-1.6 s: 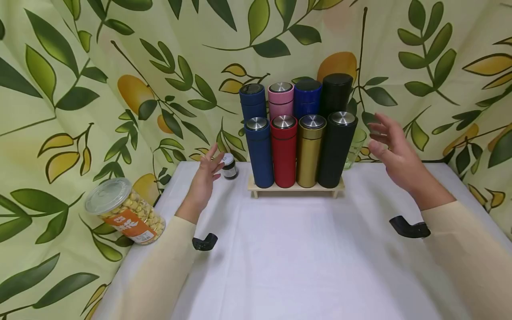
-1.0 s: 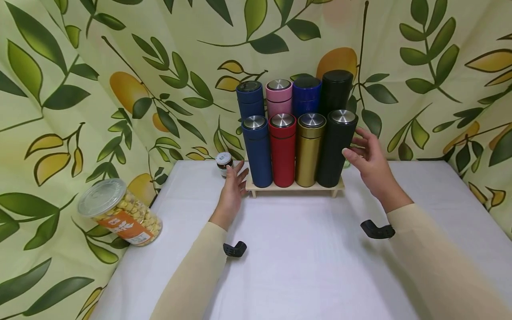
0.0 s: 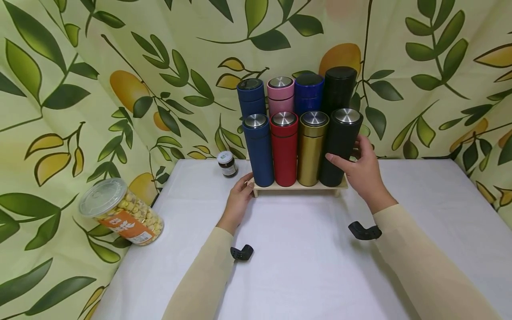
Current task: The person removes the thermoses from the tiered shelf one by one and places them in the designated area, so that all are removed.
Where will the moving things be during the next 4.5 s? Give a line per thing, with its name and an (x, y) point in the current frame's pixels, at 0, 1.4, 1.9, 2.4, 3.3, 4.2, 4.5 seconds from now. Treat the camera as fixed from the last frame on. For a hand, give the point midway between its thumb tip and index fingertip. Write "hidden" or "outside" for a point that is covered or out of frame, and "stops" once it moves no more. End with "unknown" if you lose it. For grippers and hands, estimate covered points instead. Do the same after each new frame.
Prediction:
black thermos with silver top: (339, 148) (378, 154) (369, 158) stops
right hand: (343, 142) (383, 149) (374, 152) (379, 153) (404, 142) (359, 148) (342, 150)

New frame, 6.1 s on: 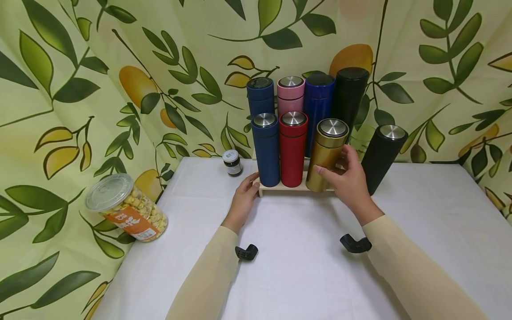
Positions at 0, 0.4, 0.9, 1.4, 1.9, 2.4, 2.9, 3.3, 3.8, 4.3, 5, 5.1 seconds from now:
gold thermos: (325, 156) (341, 166) (369, 177) (397, 179) (416, 174) (415, 168) (410, 163) stops
right hand: (329, 155) (344, 166) (375, 177) (403, 179) (424, 172) (421, 165) (416, 162) (413, 160) (420, 166) (429, 172) (395, 178) (386, 178)

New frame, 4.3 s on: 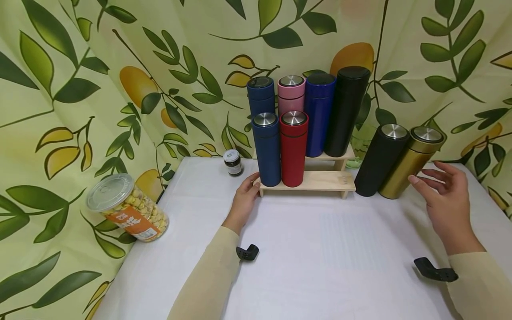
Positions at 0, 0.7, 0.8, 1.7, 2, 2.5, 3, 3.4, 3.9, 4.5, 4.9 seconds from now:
red thermos: (294, 149) (294, 149) (294, 149) (294, 149) (294, 149) (293, 149) (294, 149) (302, 157) (336, 163) (383, 152) (410, 147)
right hand: (431, 171) (397, 178) (388, 177) (329, 168) (313, 162) (300, 152) (298, 151) (306, 159) (341, 166) (386, 157) (414, 151)

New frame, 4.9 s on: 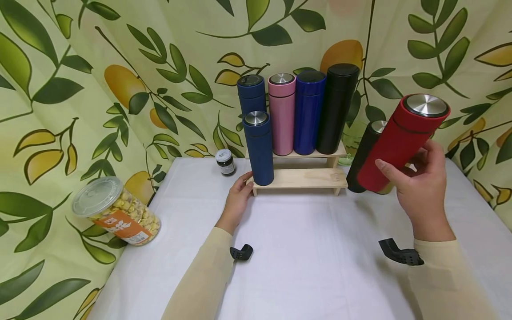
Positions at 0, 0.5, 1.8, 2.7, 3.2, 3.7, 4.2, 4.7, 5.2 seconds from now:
red thermos: (399, 143) (440, 137) (437, 161) (431, 158) (431, 158) stops
right hand: (403, 147) (444, 141) (444, 162) (434, 160) (436, 159) (482, 144) (445, 137) (349, 161) (295, 172)

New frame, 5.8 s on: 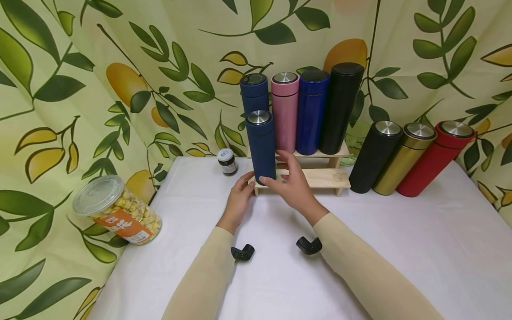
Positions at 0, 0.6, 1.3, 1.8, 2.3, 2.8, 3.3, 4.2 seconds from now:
navy thermos with silver top: (262, 148) (262, 148) (262, 149) (265, 158) (293, 167) (340, 169) (391, 161) (455, 151)
right hand: (272, 164) (267, 156) (266, 156) (268, 166) (295, 176) (341, 179) (389, 173) (456, 161)

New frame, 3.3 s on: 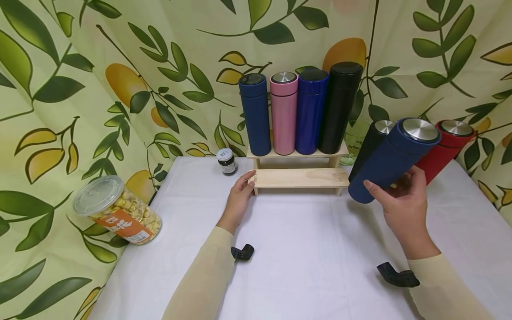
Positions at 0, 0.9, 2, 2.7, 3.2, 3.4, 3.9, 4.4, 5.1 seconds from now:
navy thermos with silver top: (390, 160) (455, 151) (477, 164) (472, 165) (470, 161) (470, 161) (470, 160) (469, 161) (472, 155)
right hand: (388, 172) (456, 160) (485, 173) (472, 177) (468, 172) (467, 172) (467, 172) (466, 172) (502, 161)

